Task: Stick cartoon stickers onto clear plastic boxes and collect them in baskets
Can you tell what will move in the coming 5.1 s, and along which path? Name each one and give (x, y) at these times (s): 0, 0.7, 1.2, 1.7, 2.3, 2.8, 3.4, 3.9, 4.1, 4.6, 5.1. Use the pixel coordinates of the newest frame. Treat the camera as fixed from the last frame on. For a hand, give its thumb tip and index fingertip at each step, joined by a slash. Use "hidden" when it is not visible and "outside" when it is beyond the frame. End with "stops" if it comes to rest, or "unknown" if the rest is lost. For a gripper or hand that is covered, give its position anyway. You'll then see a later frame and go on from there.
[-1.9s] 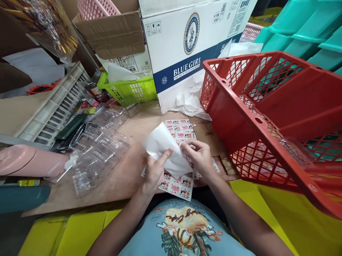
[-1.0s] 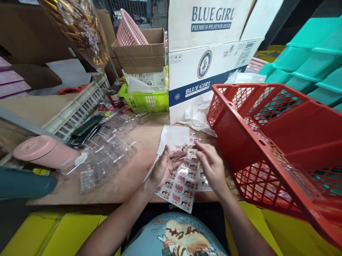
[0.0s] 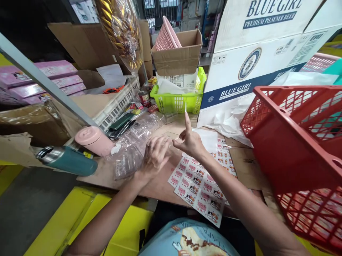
white sticker backing sheet: (206, 139) (206, 139) (206, 139) (206, 139) (206, 139) (206, 139) (207, 145) (226, 152) (219, 143) (208, 144) (214, 151)
clear plastic box: (162, 145) (189, 152) (203, 159) (205, 159) (204, 158) (205, 160) (187, 137) (189, 136) stops
cartoon sticker: (186, 107) (221, 113) (210, 161) (207, 163) (206, 163) (204, 164) (184, 137) (188, 133) stops
cartoon sticker: hidden hidden hidden hidden hidden hidden hidden (239, 161) (238, 159) (223, 161) (253, 159)
left hand: (168, 153)/(171, 140) (198, 152)/(201, 152) (209, 167)/(208, 159) (210, 167)/(211, 161) (210, 168)/(211, 162) (205, 161)/(207, 162) (192, 137)/(187, 132) (222, 157)/(217, 152) (219, 158)/(215, 152) (220, 161)/(213, 153) (220, 162)/(211, 149)
right hand: (175, 140)/(186, 115) (210, 148)/(223, 121) (244, 189)/(221, 163) (237, 187)/(217, 166) (231, 184)/(215, 165) (212, 184)/(220, 163) (216, 156)/(224, 156) (251, 158)/(254, 159) (248, 160)/(247, 162) (222, 163)/(219, 161) (263, 165)/(261, 165)

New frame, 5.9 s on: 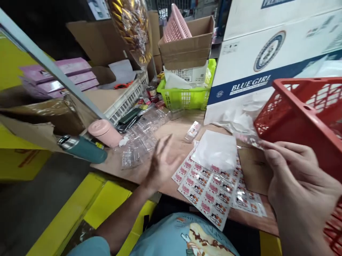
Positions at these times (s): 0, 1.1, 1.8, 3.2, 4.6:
clear plastic box: hidden (177, 151) (207, 155) (204, 155) (205, 156)
cartoon sticker: (248, 140) (173, 123) (211, 158) (206, 157) (204, 158)
left hand: (182, 157)/(178, 137) (177, 146)/(183, 148) (210, 165)/(209, 159) (208, 164)/(209, 157) (192, 148)/(203, 153)
right hand: (252, 156)/(258, 140) (182, 165)/(181, 126) (254, 193)/(220, 162) (236, 181)/(214, 161) (214, 179)/(213, 161)

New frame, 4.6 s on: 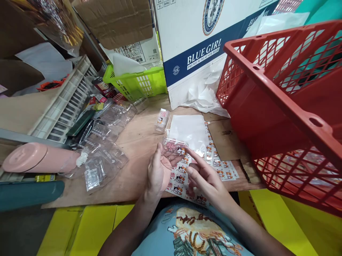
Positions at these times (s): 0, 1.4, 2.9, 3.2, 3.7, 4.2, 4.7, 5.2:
clear plastic box: (175, 148) (180, 145) (190, 118) stops
left hand: (161, 143)/(174, 143) (166, 142)/(176, 142) (179, 153)/(178, 141) (182, 162)/(182, 164) (184, 162)/(179, 149) (180, 169)/(179, 161) (184, 158)/(182, 153) (186, 155)/(184, 144)
right hand: (188, 170)/(186, 148) (191, 157)/(187, 143) (189, 157)/(190, 146) (188, 161)/(191, 157) (186, 157)/(188, 154) (185, 155)/(187, 160) (187, 158)/(186, 158) (188, 153)/(185, 152)

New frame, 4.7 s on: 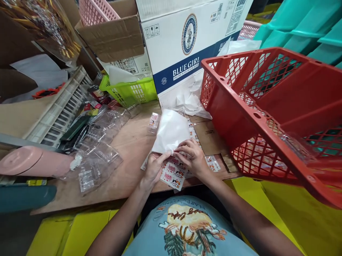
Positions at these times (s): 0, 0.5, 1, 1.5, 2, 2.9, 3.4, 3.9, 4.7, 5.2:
clear plastic box: hidden hidden hidden hidden hidden hidden hidden hidden (120, 159) (138, 158)
cartoon sticker: hidden hidden hidden hidden (192, 145) (176, 140) (188, 137) (196, 121) (116, 123) (141, 108)
left hand: (172, 152)/(172, 149) (174, 149)/(173, 142) (176, 149)/(175, 142) (177, 149)/(176, 144) (172, 144)/(173, 143) (175, 143)/(173, 142) (179, 171)/(174, 150) (138, 157)/(129, 139) (123, 171)/(111, 141) (142, 160)/(147, 154)
right hand: (175, 152)/(175, 152) (176, 149)/(174, 148) (179, 149)/(176, 150) (179, 150)/(176, 151) (198, 150)/(196, 150) (184, 145)/(184, 149) (197, 142)/(196, 141) (192, 146)/(198, 132) (127, 169)/(122, 131) (142, 154)/(144, 116)

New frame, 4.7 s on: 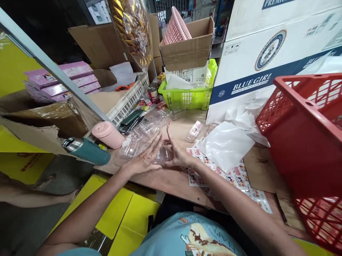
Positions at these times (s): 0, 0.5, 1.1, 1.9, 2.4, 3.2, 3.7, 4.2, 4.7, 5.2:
clear plastic box: (163, 154) (181, 159) (190, 157) (192, 156) stops
cartoon sticker: (168, 122) (200, 116) (196, 160) (193, 160) (193, 159) (193, 160) (195, 161) (195, 159) stops
left hand: (162, 165)/(164, 137) (185, 163)/(190, 159) (193, 163)/(193, 156) (193, 164)/(193, 158) (193, 164)/(193, 158) (193, 165)/(192, 159) (189, 162)/(191, 158) (187, 162)/(188, 161) (187, 154)/(192, 154) (192, 158)/(194, 158)
right hand: (165, 165)/(170, 130) (189, 158)/(198, 123) (224, 185)/(204, 169) (214, 178)/(200, 166) (211, 175)/(200, 167) (206, 174)/(198, 169) (206, 174)/(199, 170) (206, 172)/(199, 168) (206, 171)/(199, 168) (200, 171)/(198, 163)

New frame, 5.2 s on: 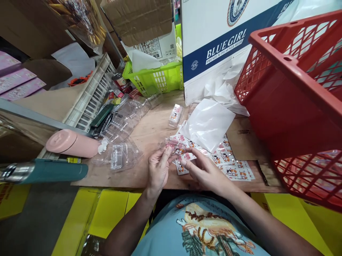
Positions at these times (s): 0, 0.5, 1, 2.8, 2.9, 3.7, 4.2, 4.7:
white sticker backing sheet: (208, 124) (208, 124) (208, 124) (239, 79) (242, 80) hidden hidden hidden
full cartoon sticker sheet: (202, 158) (202, 158) (202, 158) (208, 149) (204, 148) (199, 166) (216, 202) (220, 188)
left hand: (172, 149)/(174, 149) (172, 149)/(173, 146) (164, 146)/(164, 145) (251, 61)/(243, 65) (230, 85)/(228, 73) (184, 143)/(180, 135) (197, 164)/(192, 152) (202, 168)/(197, 151)
right hand: (181, 163)/(181, 152) (184, 168)/(170, 145) (198, 172)/(186, 147) (221, 151)/(215, 145) (214, 151)/(214, 148) (200, 134)/(204, 138) (197, 160)/(191, 155) (204, 141)/(202, 146)

